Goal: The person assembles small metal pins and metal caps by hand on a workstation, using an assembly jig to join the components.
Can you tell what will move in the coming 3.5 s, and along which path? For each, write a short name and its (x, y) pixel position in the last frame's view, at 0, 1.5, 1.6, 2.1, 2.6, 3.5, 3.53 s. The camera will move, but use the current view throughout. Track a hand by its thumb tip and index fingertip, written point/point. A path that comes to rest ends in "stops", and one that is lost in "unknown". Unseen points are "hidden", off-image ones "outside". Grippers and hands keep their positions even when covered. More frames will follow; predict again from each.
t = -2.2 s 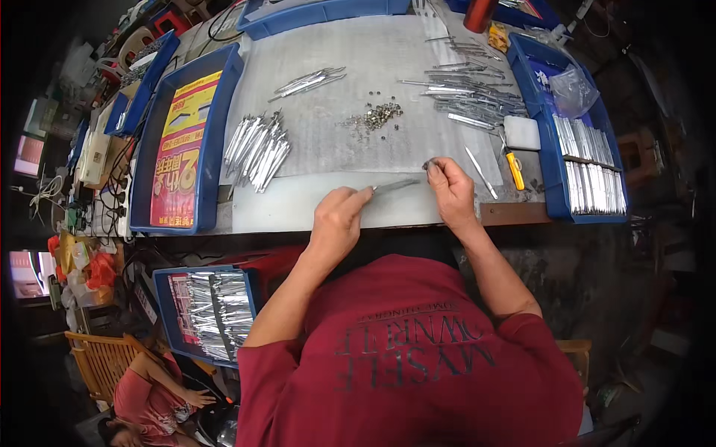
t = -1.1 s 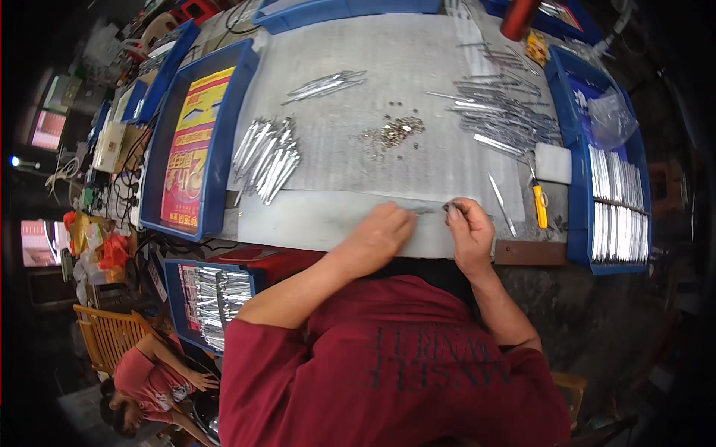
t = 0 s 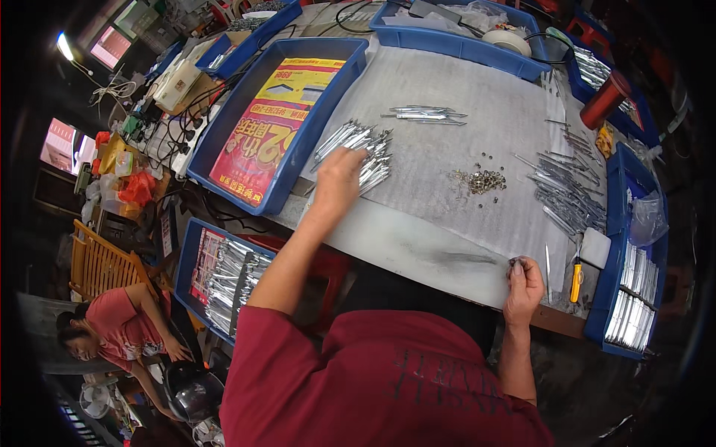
silver metal pin: hidden hidden hidden (432, 119) (410, 198) (426, 233) (426, 233)
left hand: (360, 164)/(367, 154) (419, 122)/(421, 117) (417, 116)/(417, 113) (422, 128)/(421, 126) (401, 207)/(404, 202) (416, 241)/(418, 236) (416, 241)/(418, 236)
right hand: (516, 265)/(513, 260) (512, 267)/(507, 264) (512, 266)/(507, 265) (511, 266)/(506, 265) (494, 231)/(495, 225) (485, 213)/(486, 206) (486, 212)/(486, 206)

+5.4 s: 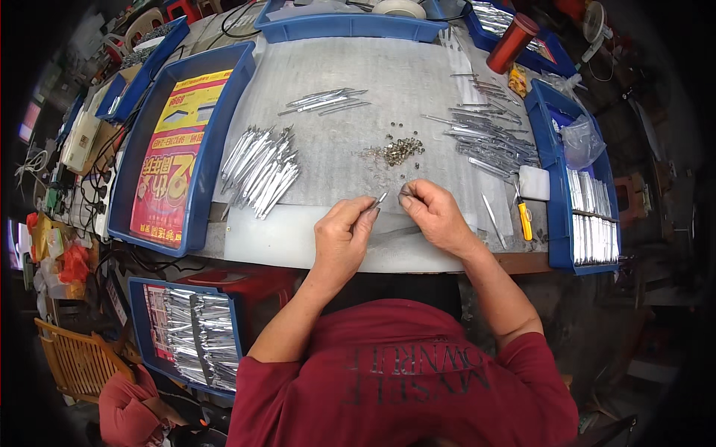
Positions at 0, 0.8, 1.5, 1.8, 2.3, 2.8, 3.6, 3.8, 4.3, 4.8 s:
silver metal pin: (379, 200) (388, 200) (391, 203) (391, 199) (392, 200) (382, 200) (382, 200) (381, 200) (388, 197) (396, 203)
small metal cap: (403, 177) (403, 177) (403, 177) (403, 177) (403, 177) (403, 177) (407, 185) (408, 187) (411, 192) (401, 196)
left hand: (373, 207)/(370, 198) (384, 212)/(386, 205) (386, 212)/(386, 206) (385, 210)/(387, 205) (386, 211)/(389, 205) (377, 211)/(381, 206) (377, 211)/(379, 205) (379, 213)/(380, 205) (381, 208)/(383, 197) (388, 211)/(394, 196)
right hand: (404, 202)/(406, 198) (398, 202)/(396, 205) (397, 201)/(399, 201) (401, 201)/(396, 201) (405, 194)/(404, 203) (429, 174)/(429, 169) (413, 175)/(410, 174) (413, 172)/(411, 171) (410, 194)/(408, 196) (408, 198)/(404, 197)

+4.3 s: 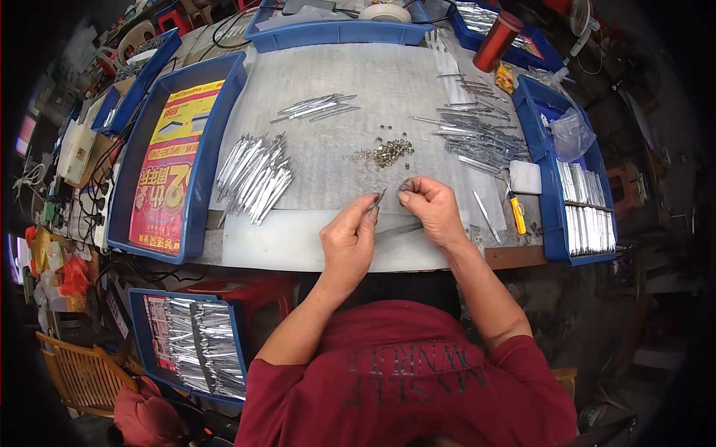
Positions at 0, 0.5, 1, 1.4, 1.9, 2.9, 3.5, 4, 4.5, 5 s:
silver metal pin: (379, 198) (387, 203) (386, 205) (391, 202) (391, 198) (392, 201) (399, 206) (406, 211) (415, 209) (403, 236)
left hand: (373, 209)/(375, 198) (380, 212)/(385, 196) (380, 212)/(384, 198) (382, 211)/(386, 196) (384, 211)/(387, 197) (385, 211)/(388, 196) (391, 211)/(396, 197) (402, 218)/(407, 205) (400, 222)/(406, 212) (380, 257)/(400, 239)
right hand: (401, 194)/(399, 196) (399, 198)/(395, 197) (397, 200)/(391, 200) (400, 198)/(388, 201) (404, 186)/(395, 201) (394, 201)/(398, 198) (403, 200)/(404, 202) (413, 205)/(417, 207) (428, 207)/(428, 205) (450, 230)/(449, 228)

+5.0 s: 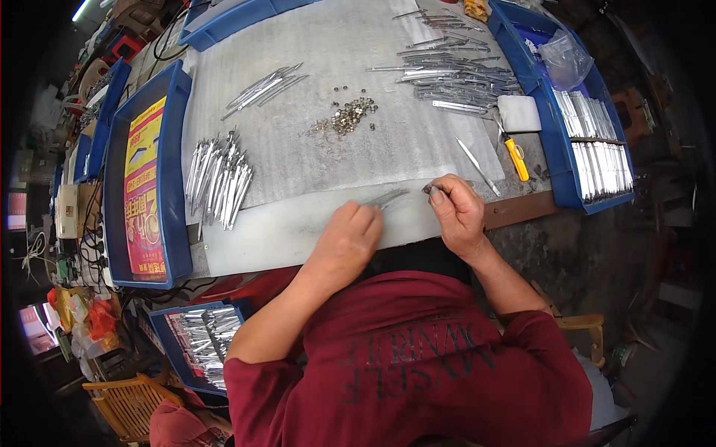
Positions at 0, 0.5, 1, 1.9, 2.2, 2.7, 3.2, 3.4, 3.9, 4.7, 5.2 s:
silver metal pin: (384, 207) (372, 207) (401, 183) hidden hidden hidden hidden hidden hidden hidden hidden
silver metal pin: hidden hidden hidden hidden hidden (365, 189) (373, 212) (359, 217) (344, 217) (334, 190) (339, 187)
left hand: (362, 234)/(380, 210) (352, 234)/(371, 209) (388, 202)/(399, 181) (266, 110)/(263, 105) (277, 95)/(272, 92) (342, 209)/(337, 203) (366, 222)/(373, 213) (352, 225)/(361, 217) (338, 228)/(345, 221) (331, 200)/(335, 192) (335, 196)/(344, 192)
right hand: (434, 192)/(434, 189) (440, 186)/(436, 186) (450, 182)/(444, 180) (443, 183)/(438, 185) (441, 183)/(437, 185) (426, 183)/(425, 163) (379, 204)/(376, 197) (377, 173)/(372, 169) (355, 156)/(358, 155) (357, 175)/(361, 173) (354, 186)/(357, 185)

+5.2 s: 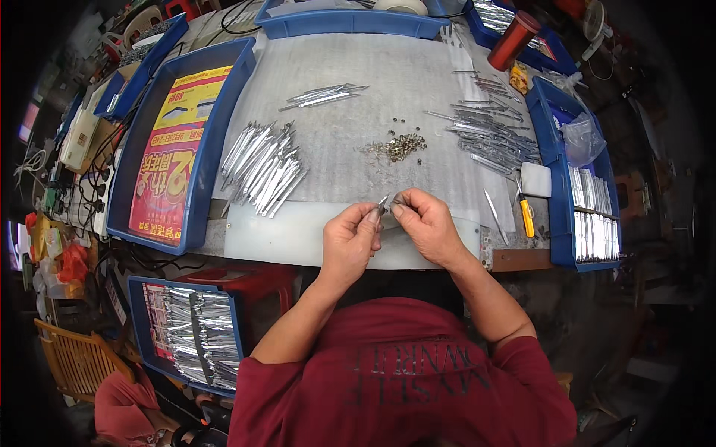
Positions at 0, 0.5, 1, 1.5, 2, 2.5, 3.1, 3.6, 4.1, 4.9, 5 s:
right hand: (396, 208)/(396, 207) (395, 207)/(392, 209) (397, 208)/(396, 206) (396, 207)/(397, 204) (399, 207)/(393, 208) (404, 201)/(402, 204) (430, 162)/(432, 157) (429, 156)/(433, 157) (429, 156)/(434, 157) (428, 166)/(428, 166) (424, 175)/(423, 177)

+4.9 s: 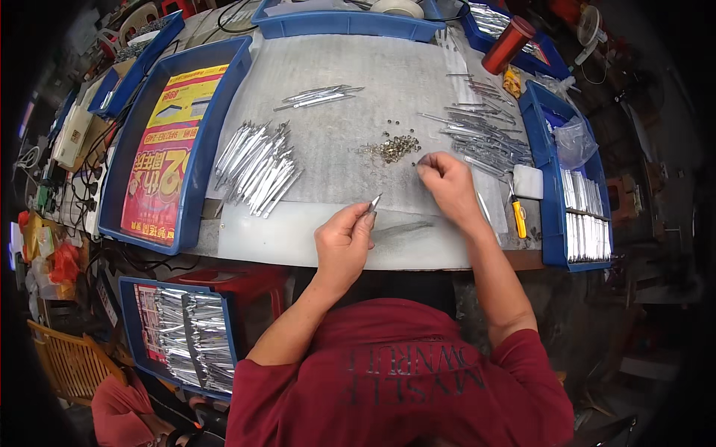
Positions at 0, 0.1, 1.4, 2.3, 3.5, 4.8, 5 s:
silver metal pin: (375, 202) (375, 202) (391, 206) (395, 201) (398, 214) (378, 232) (384, 236)
left hand: (372, 216)/(372, 208) (372, 215)/(373, 206) (382, 212)/(388, 198) (388, 215)/(393, 201) (390, 220)/(394, 206) (352, 248)/(375, 233) (363, 256)/(384, 238)
right hand: (422, 167)/(422, 167) (418, 177)/(417, 178) (400, 201)/(390, 202) (408, 190)/(400, 194) (402, 207)/(405, 210) (448, 228)/(449, 229) (450, 230)/(449, 232)

